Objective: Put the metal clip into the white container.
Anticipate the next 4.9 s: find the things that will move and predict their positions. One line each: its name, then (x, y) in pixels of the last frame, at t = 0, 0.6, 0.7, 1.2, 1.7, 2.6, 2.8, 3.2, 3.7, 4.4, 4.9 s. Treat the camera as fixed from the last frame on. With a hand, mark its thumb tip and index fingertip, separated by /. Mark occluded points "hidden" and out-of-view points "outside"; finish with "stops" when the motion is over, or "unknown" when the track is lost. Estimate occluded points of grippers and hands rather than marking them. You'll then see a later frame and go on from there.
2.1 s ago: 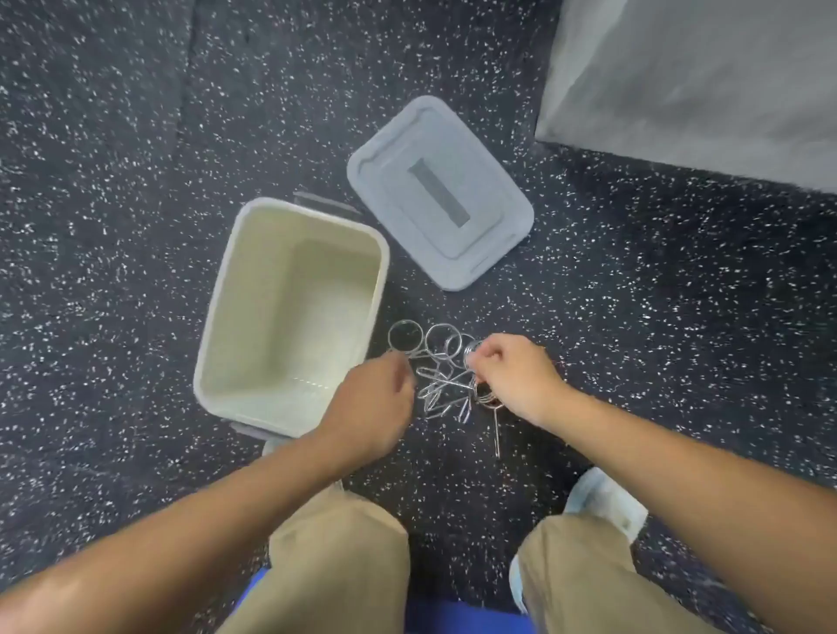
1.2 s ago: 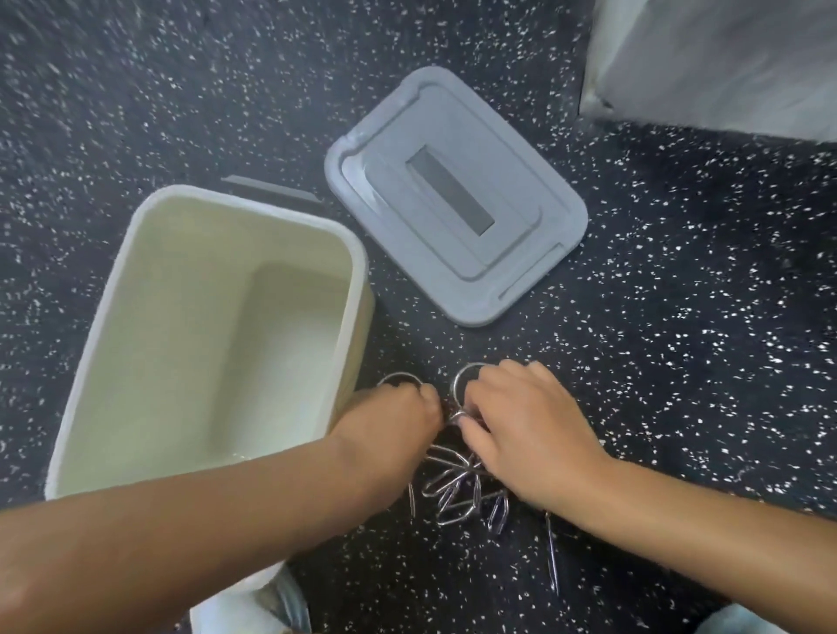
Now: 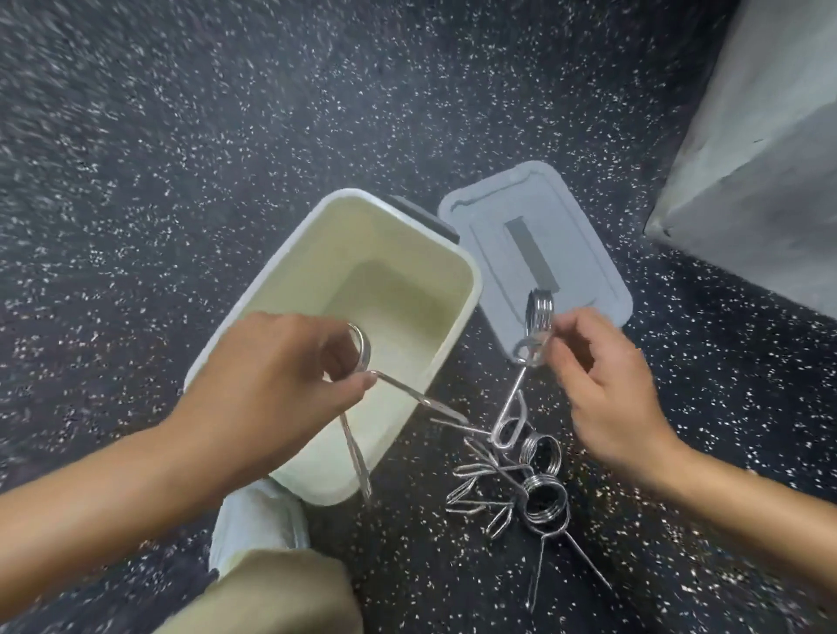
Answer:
metal spring clip: (358, 370) (323, 370) (328, 375) (330, 401) stops
metal spring clip: (531, 346) (426, 269) (404, 270) (352, 274) (359, 305) (364, 299) stops
metal spring clip: (536, 498) (536, 498) (536, 498) (536, 498) (536, 498) (536, 498) (536, 498) (534, 498) (532, 492) (662, 474) (667, 434)
metal spring clip: (535, 459) (535, 459) (535, 459) (535, 459) (535, 459) (535, 459) (535, 459) (535, 459) (535, 459) (550, 466) (543, 445)
left hand: (378, 373)/(349, 383) (299, 363)/(289, 365) (304, 361)/(302, 363) (343, 365)/(302, 363) (312, 353)/(274, 368) (442, 379)/(395, 389) (487, 419)/(441, 415) (523, 452)/(490, 438) (527, 430)/(506, 425) (520, 466)/(528, 462) (512, 439)/(514, 429)
right hand: (542, 337)/(530, 340) (430, 261)/(427, 266) (407, 265)/(407, 268) (370, 273)/(363, 268) (381, 294)/(372, 305) (487, 347)/(488, 327) (564, 413)/(570, 396) (553, 510)/(559, 504) (531, 507)/(546, 536) (672, 497)/(670, 513) (684, 455)/(675, 467)

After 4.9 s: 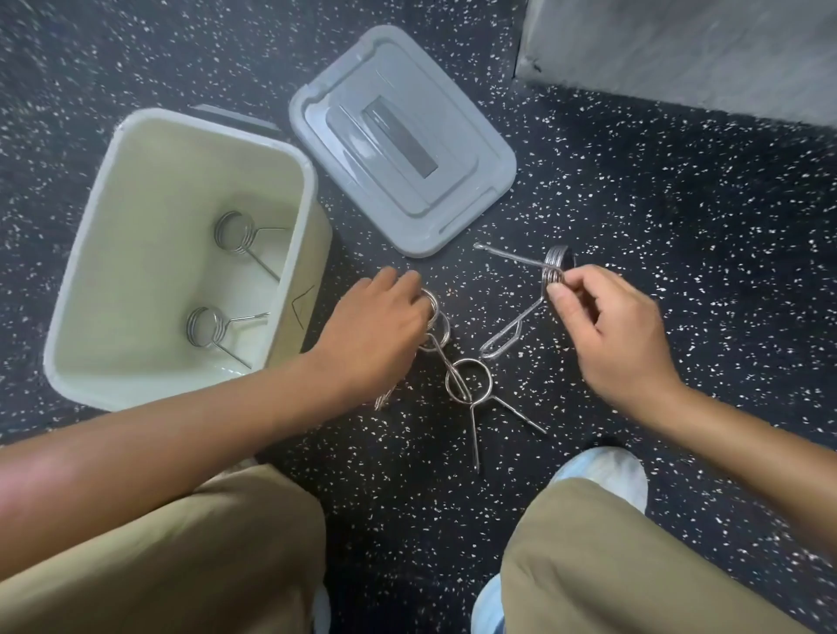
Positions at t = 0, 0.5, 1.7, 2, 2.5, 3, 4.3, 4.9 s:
metal spring clip: (549, 275) (481, 245) (377, 226) (276, 151) (198, 208) (232, 231) stops
metal spring clip: (426, 320) (301, 280) (215, 320) (191, 325) stops
left hand: (410, 327)/(410, 317) (312, 289)/(286, 289) (192, 316)/(194, 314) (183, 308)/(166, 324) (149, 285)/(130, 304) (161, 298)/(143, 311) (401, 331)/(413, 313) (404, 324)/(414, 324)
right hand: (556, 288)/(555, 302) (489, 253)/(487, 265) (378, 241)/(378, 247) (273, 164)/(284, 164) (215, 180)/(208, 192) (247, 205)/(224, 218) (484, 395)/(486, 386) (498, 391)/(485, 393)

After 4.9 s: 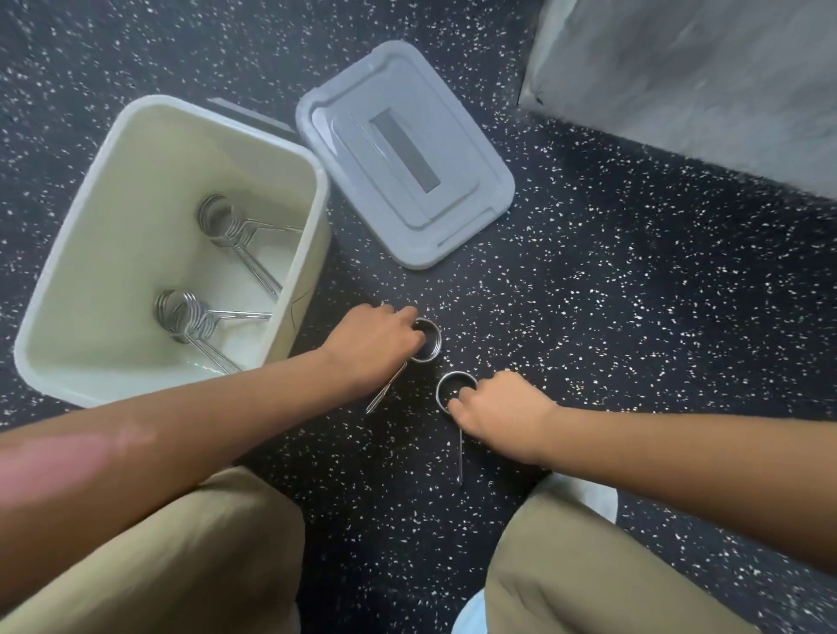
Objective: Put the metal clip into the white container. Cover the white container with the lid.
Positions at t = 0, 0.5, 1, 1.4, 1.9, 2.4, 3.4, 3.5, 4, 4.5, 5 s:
metal spring clip: (418, 344) (389, 285) (219, 232) (102, 268) (137, 312) (57, 315) stops
metal spring clip: (459, 399) (504, 334) (445, 261) (404, 245) (365, 218) (227, 145) (201, 216) stops
gray plastic lid: (405, 152) (405, 152) (405, 152) (405, 152) (405, 152) (405, 152) (405, 152) (405, 152) (406, 156) (424, 147) (339, 222)
left hand: (399, 334)/(407, 334) (397, 296)/(383, 293) (282, 249)/(245, 266) (164, 274)/(133, 300) (176, 314)/(168, 322) (171, 318)/(130, 337) (101, 270)/(80, 295) (107, 268)/(85, 293) (136, 259)/(112, 292) (126, 253)/(104, 292) (70, 233)/(58, 276)
right hand: (486, 405)/(472, 406) (549, 358)/(523, 352) (482, 274)/(461, 267) (410, 257)/(420, 255) (370, 227)/(378, 226) (225, 144)/(252, 137) (240, 189)/(222, 183) (209, 141)/(217, 137) (400, 152)/(430, 137) (417, 147)/(447, 143) (320, 189)/(362, 191)

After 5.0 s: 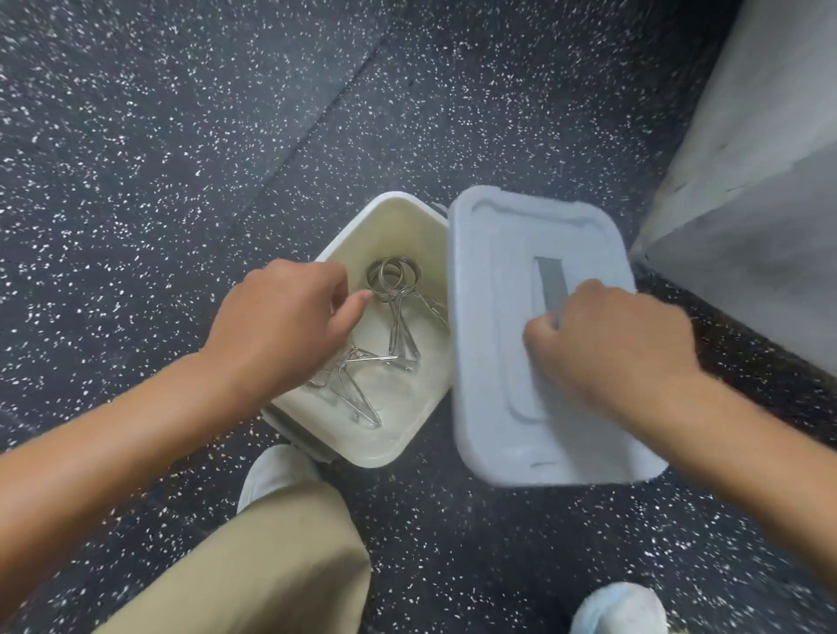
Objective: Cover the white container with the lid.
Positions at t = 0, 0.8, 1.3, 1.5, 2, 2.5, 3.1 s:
gray plastic lid: (556, 333) (391, 320) (381, 320) (380, 321) (392, 323) (391, 320) (401, 312)
left hand: (373, 289)/(338, 312) (288, 285)/(262, 312) (289, 496)/(355, 381) (251, 400)/(359, 376) (293, 416)/(363, 385) (313, 424)/(358, 395) (470, 394)/(474, 377)
right hand: (556, 310)/(584, 319) (397, 312)/(405, 317) (447, 217)/(477, 198) (447, 222)/(470, 251) (453, 227)/(473, 247) (455, 228)/(481, 248) (540, 361)/(534, 312)

